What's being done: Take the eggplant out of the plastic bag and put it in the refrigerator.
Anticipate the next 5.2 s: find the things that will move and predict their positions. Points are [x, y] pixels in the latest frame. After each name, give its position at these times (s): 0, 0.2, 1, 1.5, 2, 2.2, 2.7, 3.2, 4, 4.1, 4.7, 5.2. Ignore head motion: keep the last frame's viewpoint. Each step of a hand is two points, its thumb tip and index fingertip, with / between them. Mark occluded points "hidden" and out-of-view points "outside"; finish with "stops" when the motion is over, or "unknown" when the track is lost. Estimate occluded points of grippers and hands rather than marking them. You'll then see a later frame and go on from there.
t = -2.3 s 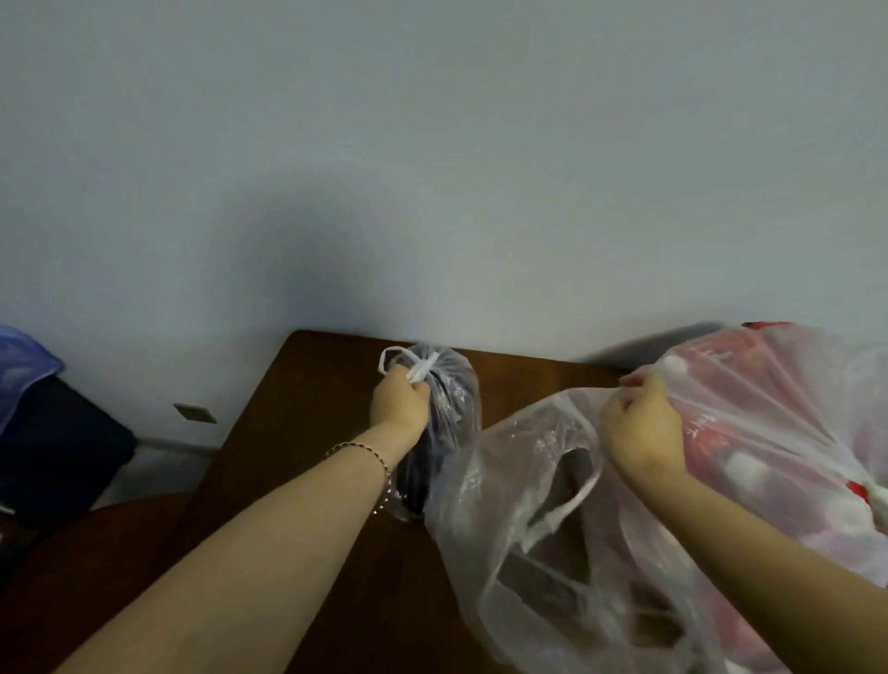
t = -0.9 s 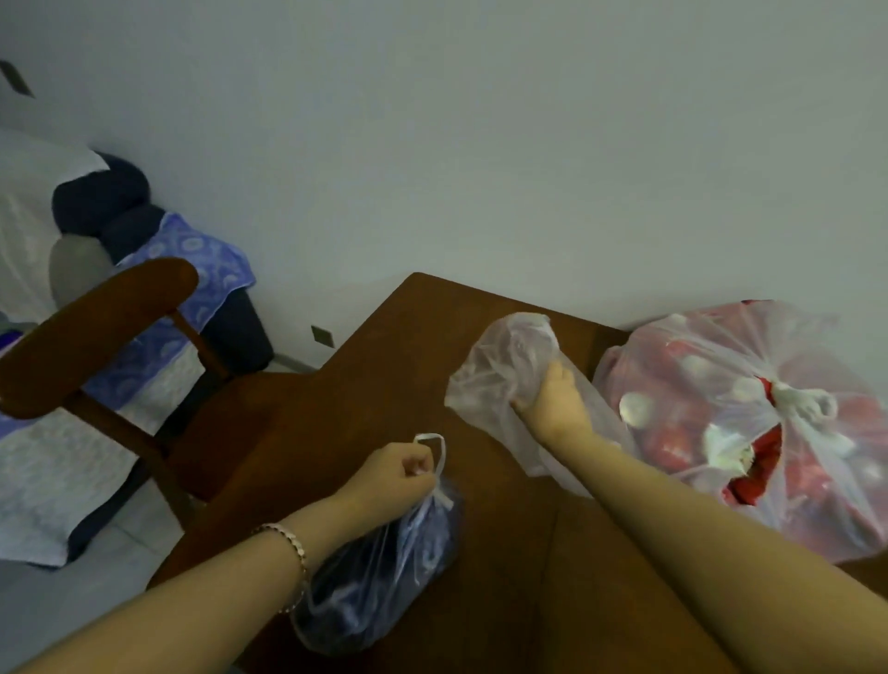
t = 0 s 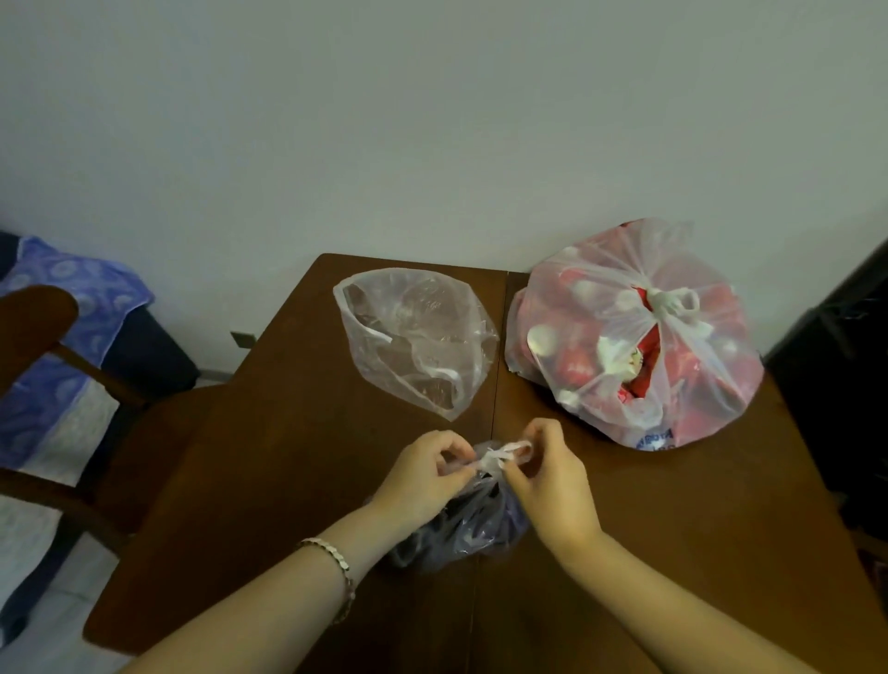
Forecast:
clear plastic produce bag: [465, 514] [470, 531] [470, 528] [480, 504] [498, 509] [499, 516] [483, 515] [474, 516] [493, 559] [496, 555] [467, 503] [467, 503]
whole eggplant: [488, 507] [488, 507] [488, 507] [488, 507] [488, 507] [488, 507] [488, 507] [491, 493] [509, 486] [519, 451] [543, 441] [535, 374]
cut eggplant half: [420, 539] [420, 539] [420, 539] [420, 539] [420, 539] [420, 539] [420, 539] [436, 507] [456, 527] [456, 527] [489, 480] [376, 361]
left hand: [477, 461]/[478, 449] [489, 479]/[493, 469] [490, 505]/[491, 489] [410, 424]/[431, 423] [446, 545]/[451, 510] [467, 562]/[453, 573] [425, 552]/[414, 539] [419, 562]/[441, 481] [456, 563]/[469, 496] [458, 572]/[471, 492] [507, 539]/[487, 447] [352, 346]/[377, 357]
right hand: [503, 460]/[516, 437] [507, 493]/[508, 469] [500, 514]/[482, 475] [603, 426]/[598, 436] [586, 395]/[597, 360] [544, 442]/[524, 414] [588, 493]/[550, 442] [484, 523]/[468, 491] [501, 537]/[510, 471] [510, 482]/[518, 439] [530, 430]/[560, 425] [552, 361]/[556, 374]

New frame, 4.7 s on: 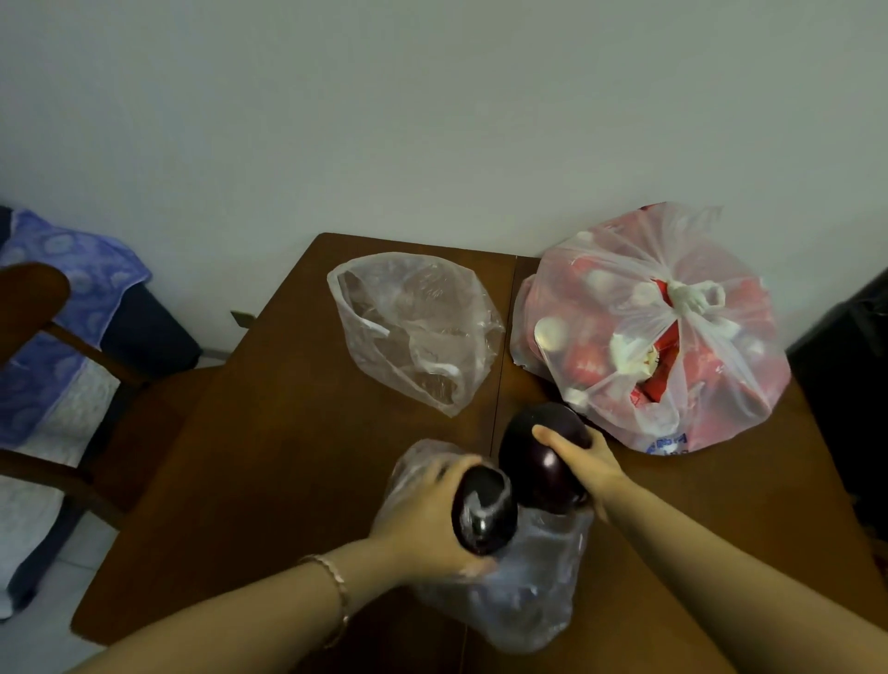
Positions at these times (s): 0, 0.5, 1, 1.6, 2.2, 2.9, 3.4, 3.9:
whole eggplant: [545, 457] [544, 387] [516, 394] outside hidden hidden hidden hidden
cut eggplant half: [483, 509] [348, 369] [365, 492] hidden hidden hidden hidden hidden
left hand: [503, 552]/[485, 451] [338, 343]/[367, 352] [330, 390]/[380, 381] unknown
right hand: [533, 432]/[565, 425] [559, 360]/[562, 371] [585, 339]/[486, 353] unknown

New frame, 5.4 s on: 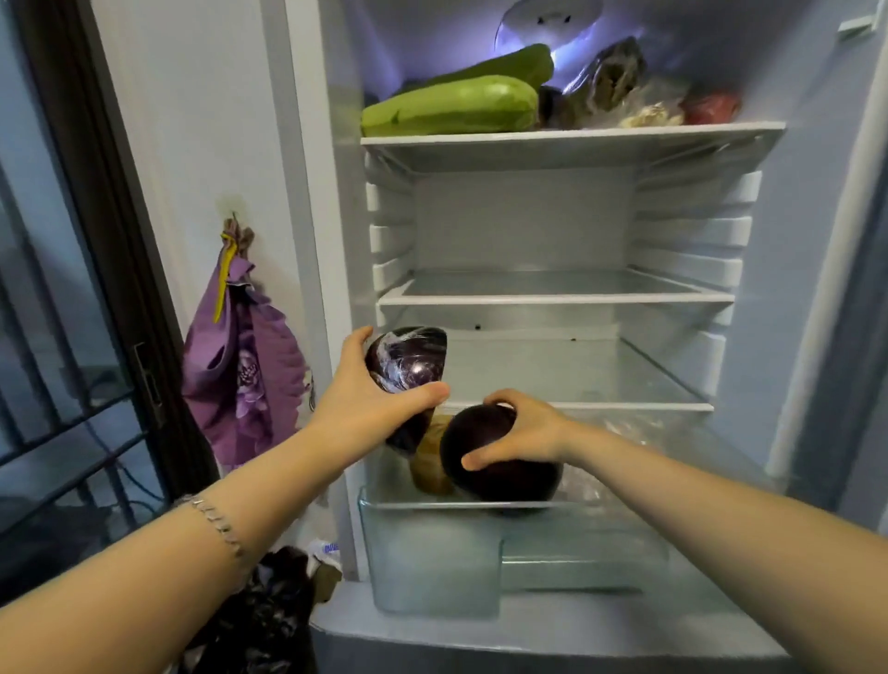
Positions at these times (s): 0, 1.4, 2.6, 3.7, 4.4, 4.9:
whole eggplant: [499, 459] [432, 437] [432, 437] [432, 437] [432, 437] hidden
cut eggplant half: [407, 378] [544, 432] [522, 420] [522, 420] [522, 420] hidden
clear crisper drawer: [569, 535] [569, 535] [561, 527] [535, 424] [512, 457] hidden
left hand: [445, 382]/[380, 318] [543, 426]/[498, 365] [528, 489]/[504, 484] [500, 427]/[506, 390] outside unknown
right hand: [461, 461]/[478, 402] [528, 431]/[521, 385] [548, 533]/[566, 498] [542, 436]/[553, 378] outside unknown

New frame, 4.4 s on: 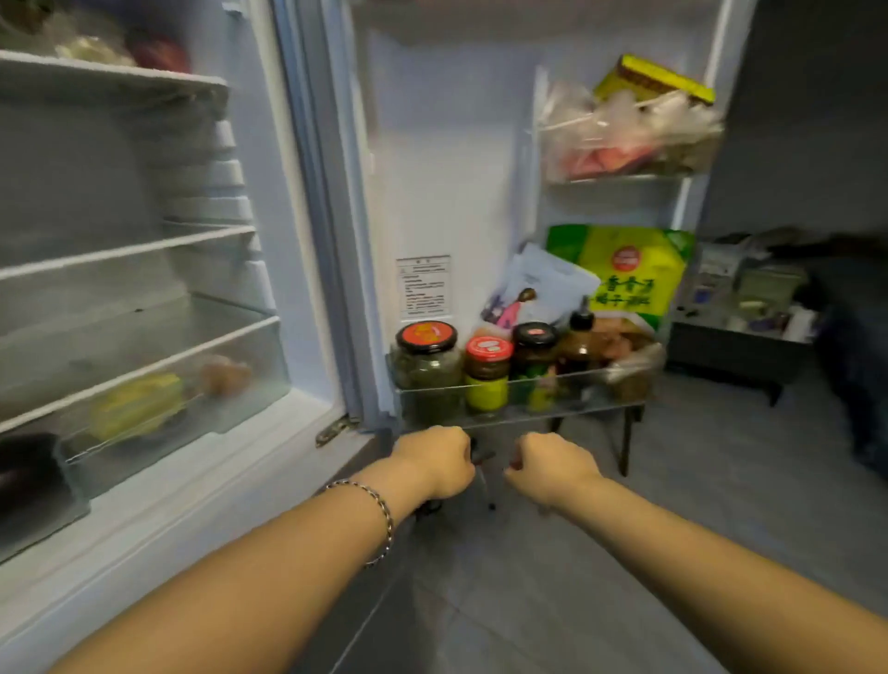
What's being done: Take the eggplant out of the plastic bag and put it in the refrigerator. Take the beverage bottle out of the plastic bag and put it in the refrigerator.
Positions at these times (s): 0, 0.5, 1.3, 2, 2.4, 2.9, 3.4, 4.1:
left hand: [468, 458]/[463, 462] outside unknown
right hand: [503, 463]/[515, 468] outside unknown

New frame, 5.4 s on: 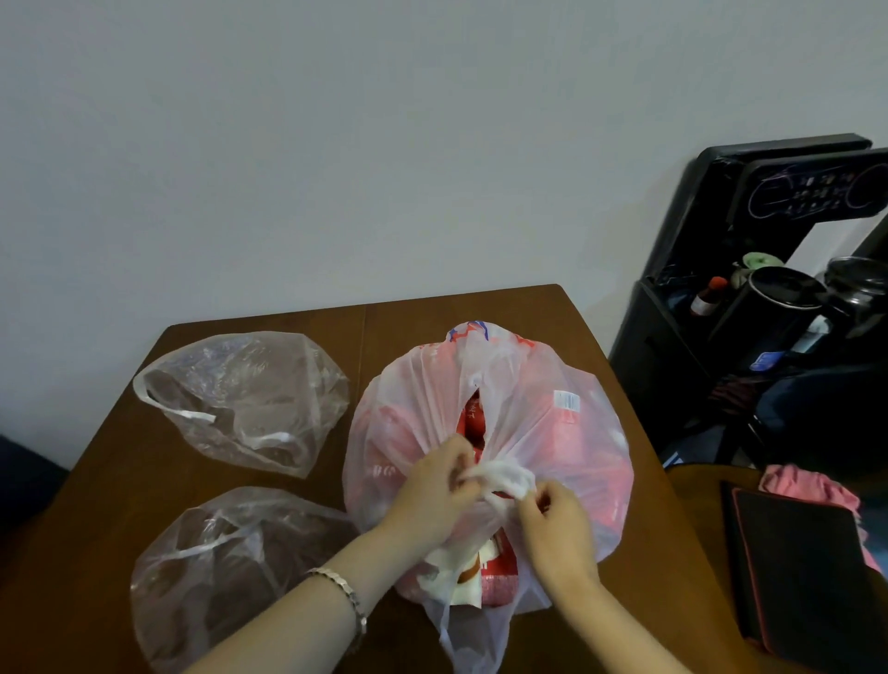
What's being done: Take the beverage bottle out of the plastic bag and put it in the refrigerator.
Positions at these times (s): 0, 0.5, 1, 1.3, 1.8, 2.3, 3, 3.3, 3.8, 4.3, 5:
large white plastic shopping bag: [488, 472] [488, 481] [486, 496] [483, 505] [484, 508] [463, 501] [483, 509] stops
red juice bottle with white cap: hidden hidden [434, 554] [434, 554] [434, 554] [434, 554] [447, 573] [432, 568] [471, 618] [502, 670] outside
red juice bottle with white cap: hidden hidden hidden hidden [490, 492] [490, 492] [490, 495] [491, 496] [509, 542] [530, 566] [501, 583]
left hand: [477, 474]/[474, 483] [480, 546]/[484, 491] [441, 493]/[470, 494] [431, 588]/[445, 548] [374, 581]/[362, 594] [380, 488]/[382, 487] [418, 597]/[423, 528] [427, 529]/[422, 512] [511, 544]/[485, 484] [526, 546]/[492, 527] [506, 568]/[467, 558]
right hand: [519, 486]/[517, 508] [515, 494]/[528, 470] [573, 449]/[591, 381] [496, 544]/[497, 523] [554, 472]/[574, 464] outside/[464, 619] [506, 542]/[521, 517] [495, 553]/[517, 526] [495, 540]/[504, 499] [489, 548]/[504, 516] outside

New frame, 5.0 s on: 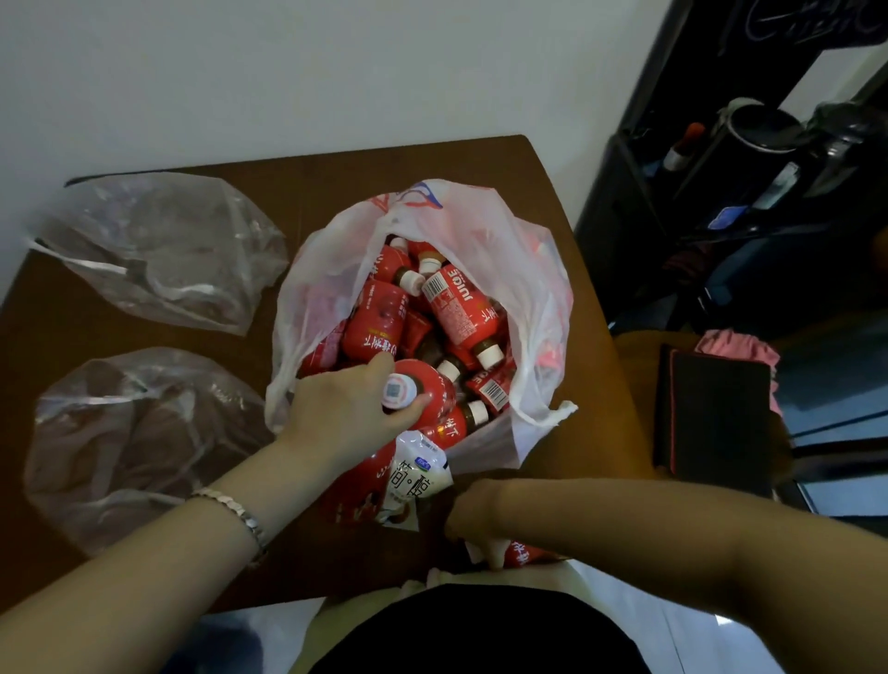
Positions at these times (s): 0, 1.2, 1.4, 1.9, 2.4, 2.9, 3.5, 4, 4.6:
red juice bottle with white cap: [519, 553] [253, 265] [29, 431] hidden hidden hidden hidden hidden hidden
red juice bottle with white cap: [416, 395] [160, 296] outside hidden hidden hidden hidden hidden hidden
left hand: [429, 389]/[390, 381] [166, 248]/[111, 291] outside unknown
right hand: [488, 558]/[461, 532] [184, 223]/[233, 212] outside unknown

